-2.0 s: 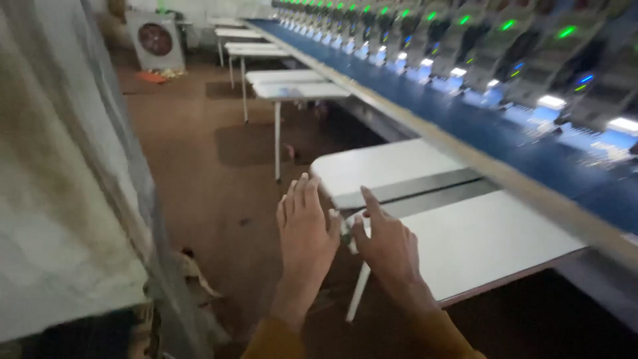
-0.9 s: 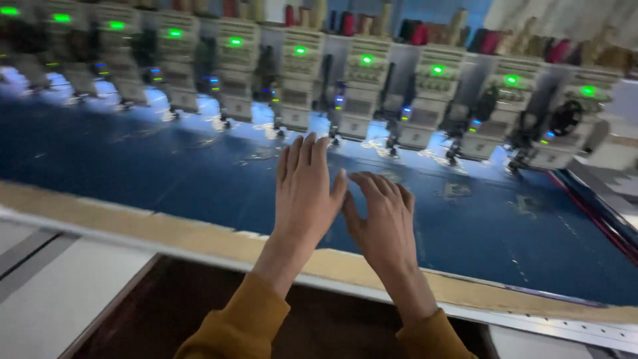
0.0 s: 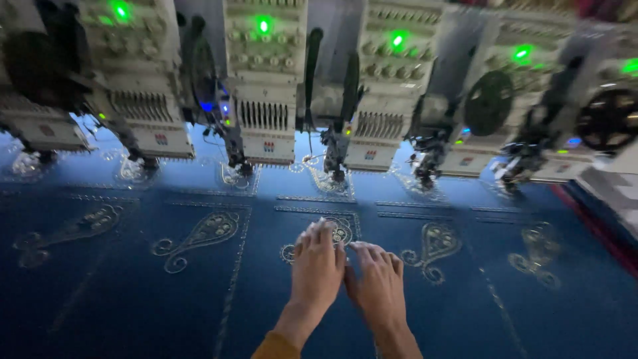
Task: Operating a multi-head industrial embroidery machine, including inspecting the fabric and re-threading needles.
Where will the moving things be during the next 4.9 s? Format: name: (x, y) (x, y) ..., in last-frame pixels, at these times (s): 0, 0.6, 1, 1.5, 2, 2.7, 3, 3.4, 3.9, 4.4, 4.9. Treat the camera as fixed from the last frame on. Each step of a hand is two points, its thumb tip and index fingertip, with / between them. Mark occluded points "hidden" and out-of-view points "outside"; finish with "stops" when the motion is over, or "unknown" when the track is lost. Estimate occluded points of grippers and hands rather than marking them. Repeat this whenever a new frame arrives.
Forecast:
left hand: (342, 244)/(335, 227) (348, 197)/(342, 185) (353, 196)/(347, 183) (352, 199)/(350, 186) (344, 190)/(347, 189) (339, 188)/(343, 190) (321, 228)/(326, 232) unknown
right hand: (342, 261)/(352, 244) (350, 198)/(353, 186) (354, 197)/(355, 186) (360, 193)/(357, 188) (361, 195)/(359, 188) (366, 194)/(360, 188) (359, 190)/(356, 188) (353, 192)/(351, 197) (356, 197)/(353, 196) (352, 184)/(355, 181) (360, 197)/(357, 201)

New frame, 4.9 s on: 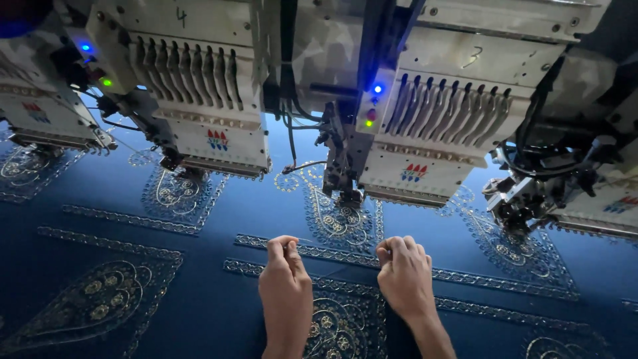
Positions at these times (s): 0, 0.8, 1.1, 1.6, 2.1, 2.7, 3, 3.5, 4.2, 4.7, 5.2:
thin embroidery thread: (381, 245) (363, 269) (365, 285) (338, 288) (323, 288) (381, 215) (377, 208) (389, 213) (374, 218) (376, 215) (368, 224)
left hand: (293, 246)/(298, 244) (296, 246)/(302, 246) (353, 260)/(364, 291) (328, 263)/(343, 278) (217, 262)/(218, 289) (295, 239)/(291, 258) (297, 239)/(293, 258) (300, 242)/(294, 262) (320, 230)/(316, 252) (338, 221)/(332, 240) (340, 221)/(336, 241)
right hand: (383, 251)/(378, 256) (369, 296)/(353, 288) (369, 307)/(365, 308) (334, 292)/(308, 317) (328, 292)/(326, 290) (375, 215)/(377, 212) (379, 214)/(378, 232) (382, 214)/(386, 228) (371, 219)/(376, 235) (371, 214)/(378, 231) (369, 224)/(368, 218)

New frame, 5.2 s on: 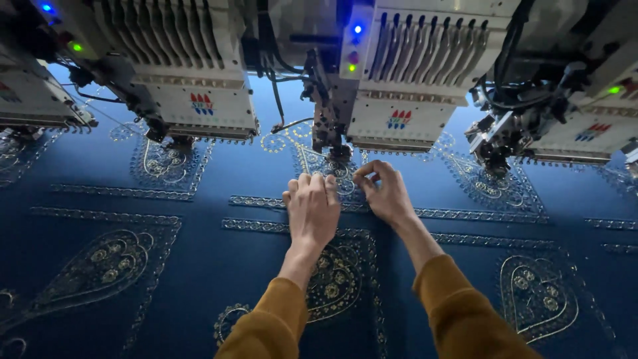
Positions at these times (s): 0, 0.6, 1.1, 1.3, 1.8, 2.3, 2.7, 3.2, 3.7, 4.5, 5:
thin embroidery thread: (358, 177) (364, 176) (386, 248) (456, 271) hidden hidden hidden hidden hidden hidden hidden
left hand: (330, 174)/(329, 193) (333, 180)/(332, 198) (375, 230)/(374, 244) (458, 270)/(460, 277) (497, 283)/(495, 297) (329, 313)/(336, 326) unknown
right hand: (358, 176)/(357, 171) (372, 173)/(360, 175) (386, 270)/(383, 268) (468, 291)/(457, 275) (561, 255)/(569, 241) (460, 306)/(443, 305) unknown

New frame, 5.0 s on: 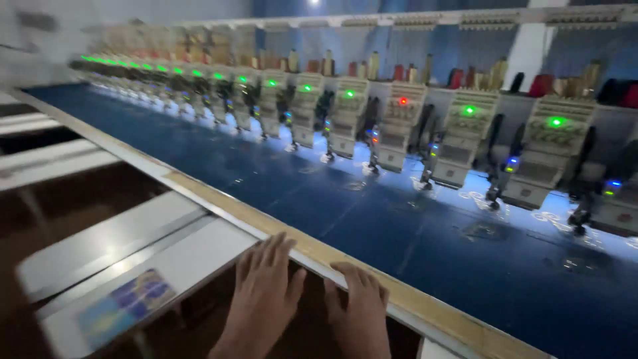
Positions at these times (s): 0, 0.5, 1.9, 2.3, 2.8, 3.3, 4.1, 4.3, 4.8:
left hand: (303, 267)/(294, 238) (317, 202)/(316, 188) (428, 186)/(429, 186) (426, 193)/(426, 195) (424, 186)/(426, 190) (427, 181)/(425, 193) (429, 187)/(425, 192) stops
right hand: (330, 278)/(332, 265) (334, 215)/(340, 212) (433, 193)/(433, 197) (428, 198)/(432, 187) (429, 194)/(427, 194) stops

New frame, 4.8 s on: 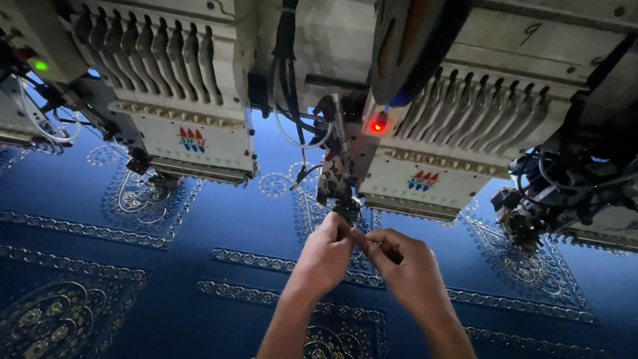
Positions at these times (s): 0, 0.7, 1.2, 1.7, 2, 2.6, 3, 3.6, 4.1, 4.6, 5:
thin embroidery thread: (356, 231) (362, 213) (363, 215) (363, 211) (365, 212) (370, 212) (361, 221) (367, 215) (380, 223) (373, 204) (383, 215)
left hand: (352, 231)/(351, 241) (346, 227)/(353, 206) (351, 227)/(357, 203) (358, 215)/(363, 201) (361, 214)/(362, 208) (249, 238)/(248, 236) (293, 258)/(287, 272) (326, 271)/(328, 278) (363, 311)/(366, 310) (350, 278)/(345, 285) (345, 286)/(337, 295)
right hand: (361, 245)/(357, 245) (367, 218)/(367, 219) (369, 214)/(370, 214) (372, 211)/(372, 208) (375, 213)/(374, 208) (371, 237)/(371, 214) (374, 236)/(362, 220) (378, 233)/(366, 215) (385, 222)/(387, 247) (380, 201)/(372, 215) (385, 209)/(380, 219)

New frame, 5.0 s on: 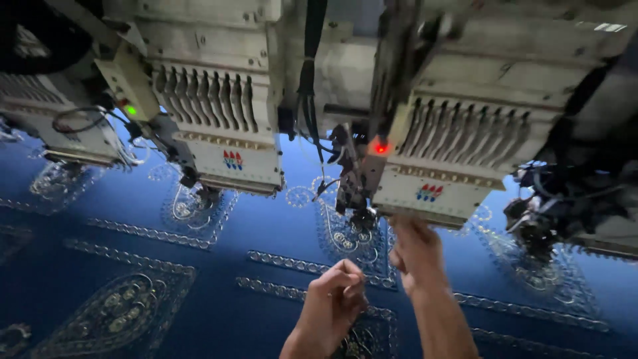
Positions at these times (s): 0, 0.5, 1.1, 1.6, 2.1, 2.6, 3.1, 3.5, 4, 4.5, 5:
left hand: (357, 278)/(350, 284) (377, 309)/(373, 307) (355, 326)/(352, 335) unknown
right hand: (393, 214)/(389, 223) (397, 209)/(402, 219) (425, 237)/(418, 236) unknown

